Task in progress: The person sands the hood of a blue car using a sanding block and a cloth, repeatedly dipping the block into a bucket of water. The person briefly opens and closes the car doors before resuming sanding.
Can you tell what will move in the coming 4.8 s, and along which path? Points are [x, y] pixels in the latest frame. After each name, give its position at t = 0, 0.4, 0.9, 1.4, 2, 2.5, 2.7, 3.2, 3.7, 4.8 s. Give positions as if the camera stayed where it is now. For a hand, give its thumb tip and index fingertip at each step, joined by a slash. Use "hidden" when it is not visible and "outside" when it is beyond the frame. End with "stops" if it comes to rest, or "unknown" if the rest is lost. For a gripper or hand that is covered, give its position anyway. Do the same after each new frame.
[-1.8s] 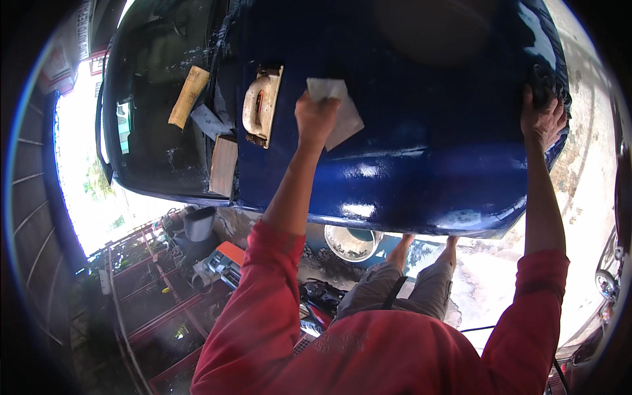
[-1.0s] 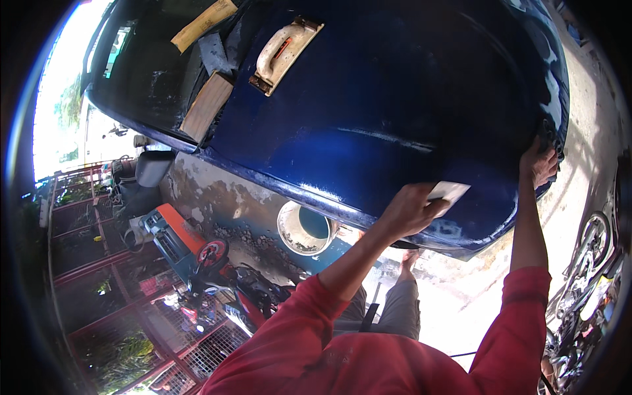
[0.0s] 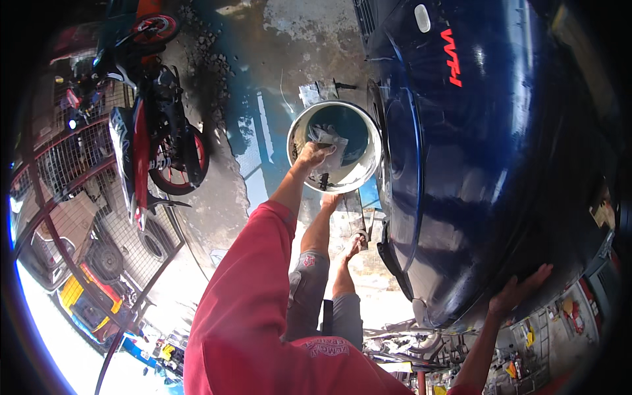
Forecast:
flat grey metal scraper: [331, 150] [336, 167] [347, 202] [578, 279] [563, 191] [559, 187] [562, 199] [560, 221] [547, 267] [564, 259]
dark grey cloth: hidden hidden hidden [539, 310] [578, 252] [510, 308] [550, 280] [524, 295] [511, 311] [510, 307]
left hand: [334, 148]/[332, 147] [346, 144]/[338, 143] [344, 196]/[346, 185] [583, 292]/[573, 267] [569, 210]/[553, 177] [561, 203]/[553, 175] [564, 218]/[559, 183] [556, 241]/[552, 213] [548, 274]/[556, 254] [556, 268]/[562, 256]
right hand: [516, 277]/[547, 265] [518, 277]/[549, 260] [503, 264]/[539, 258] [552, 316]/[554, 293] [583, 244]/[587, 244] [500, 310]/[517, 314] [551, 273]/[559, 277] [511, 291]/[533, 290] [515, 307]/[516, 310] [513, 302]/[516, 305]

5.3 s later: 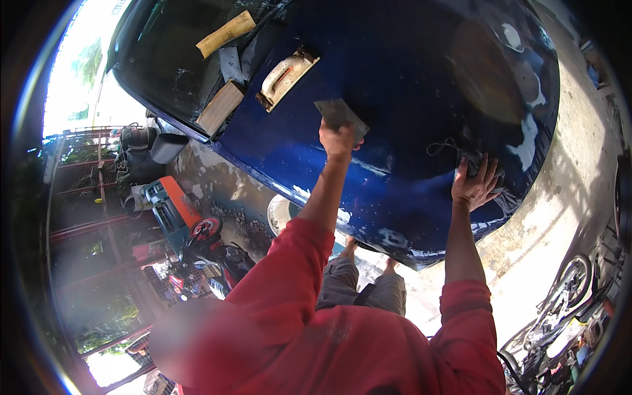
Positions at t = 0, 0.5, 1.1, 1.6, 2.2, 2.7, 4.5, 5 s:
flat grey metal scraper: [342, 117] [346, 94] [328, 135] [345, 101] [347, 106] [350, 89] [366, 76] [343, 75]
left hand: [349, 109]/[345, 103] [347, 103]/[343, 95] [335, 135]/[329, 127] [341, 105]/[334, 95] [349, 100]/[343, 92] [343, 94]/[336, 85] [364, 75]/[357, 66] [342, 78]/[337, 70]

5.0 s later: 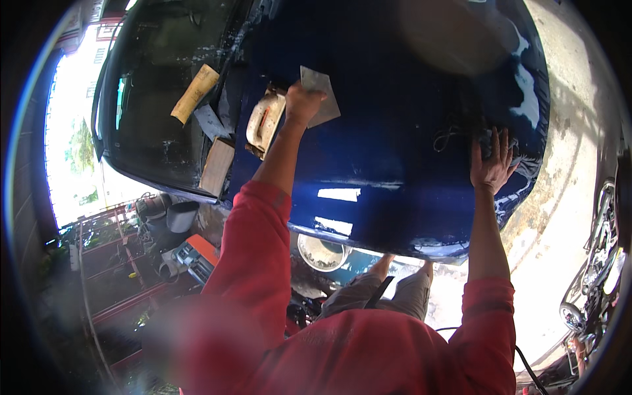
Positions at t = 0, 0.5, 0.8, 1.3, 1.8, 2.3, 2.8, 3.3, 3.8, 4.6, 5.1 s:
flat grey metal scraper: [321, 97] [333, 100] [350, 85] [331, 85] [300, 124] [329, 155] [343, 115] [329, 123] [435, 173] [319, 118] [306, 79]
left hand: [321, 101]/[314, 94] [330, 100]/[325, 91] [343, 90]/[335, 82] [330, 89]/[323, 81] [312, 116]/[312, 106] [334, 139]/[326, 128] [337, 122]/[332, 112] [333, 117]/[327, 107] [433, 186]/[431, 175] [323, 126]/[324, 112] [310, 76]/[308, 69]

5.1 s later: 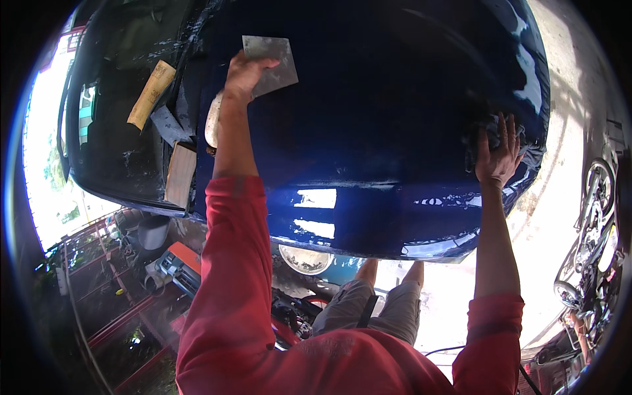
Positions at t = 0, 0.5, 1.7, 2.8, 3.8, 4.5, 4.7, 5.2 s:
flat grey metal scraper: [273, 63] [419, 160] [244, 190] [357, 55] [399, 69] [362, 52] [416, 106] [387, 216]
dark grey cloth: [491, 134] [491, 137] [355, 163] hidden [500, 158] stops
left hand: [278, 59]/[275, 51] [408, 175]/[414, 158] [240, 194]/[242, 180] [358, 60]/[364, 42] [395, 71]/[406, 56] [377, 63]/[380, 47] [409, 114]/[414, 95] [383, 227]/[386, 206]
right hand: [480, 129]/[502, 112] [492, 130]/[505, 113] [335, 211]/[332, 180] unknown

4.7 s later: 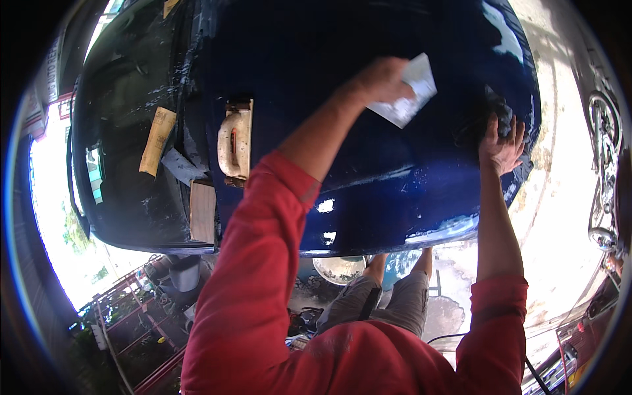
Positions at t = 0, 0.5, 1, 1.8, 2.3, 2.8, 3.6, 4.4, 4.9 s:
flat grey metal scraper: [410, 91] [412, 204] [350, 70] [355, 20] stops
sanding block with cream handle: [235, 141] [235, 141] [235, 141] [280, 192] [295, 193] [285, 188] [277, 160] [255, 118] [263, 119]
left hand: [405, 99]/[404, 80] [411, 214]/[408, 194] [343, 64]/[341, 58] [283, 180]/[266, 168] [298, 183]/[285, 186] [290, 178]/[276, 178] [277, 146]/[265, 151] [254, 98]/[249, 111] [259, 97]/[252, 106]
right hand: [491, 113]/[517, 115] [495, 113]/[517, 115] [496, 114]/[519, 116] [494, 110]/[516, 112] [489, 108]/[510, 105] [485, 104]/[508, 106] [484, 108]/[506, 109] [480, 110]/[506, 111] [484, 102]/[512, 105]

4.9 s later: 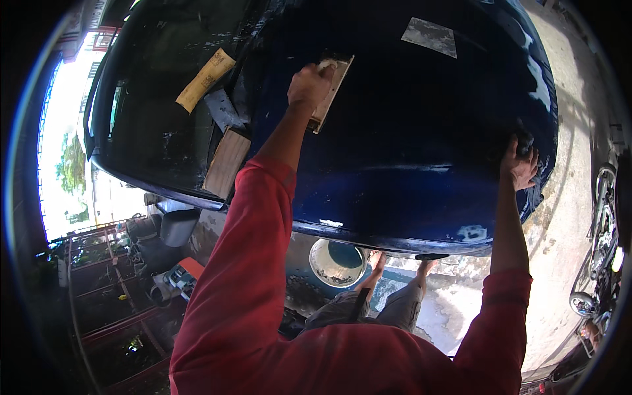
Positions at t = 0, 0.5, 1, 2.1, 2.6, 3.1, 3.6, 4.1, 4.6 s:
sanding block with cream handle: [327, 89] [320, 77] [309, 80] [324, 143] [330, 154] [337, 157] [342, 163] [329, 169] [326, 171]
left hand: [331, 69]/[318, 75] [324, 60]/[309, 70] [315, 65]/[302, 73] [330, 131]/[314, 137] [336, 143]/[318, 145] [342, 153]/[324, 153] [345, 159]/[327, 160] [333, 164]/[315, 165] [331, 169]/[314, 165]

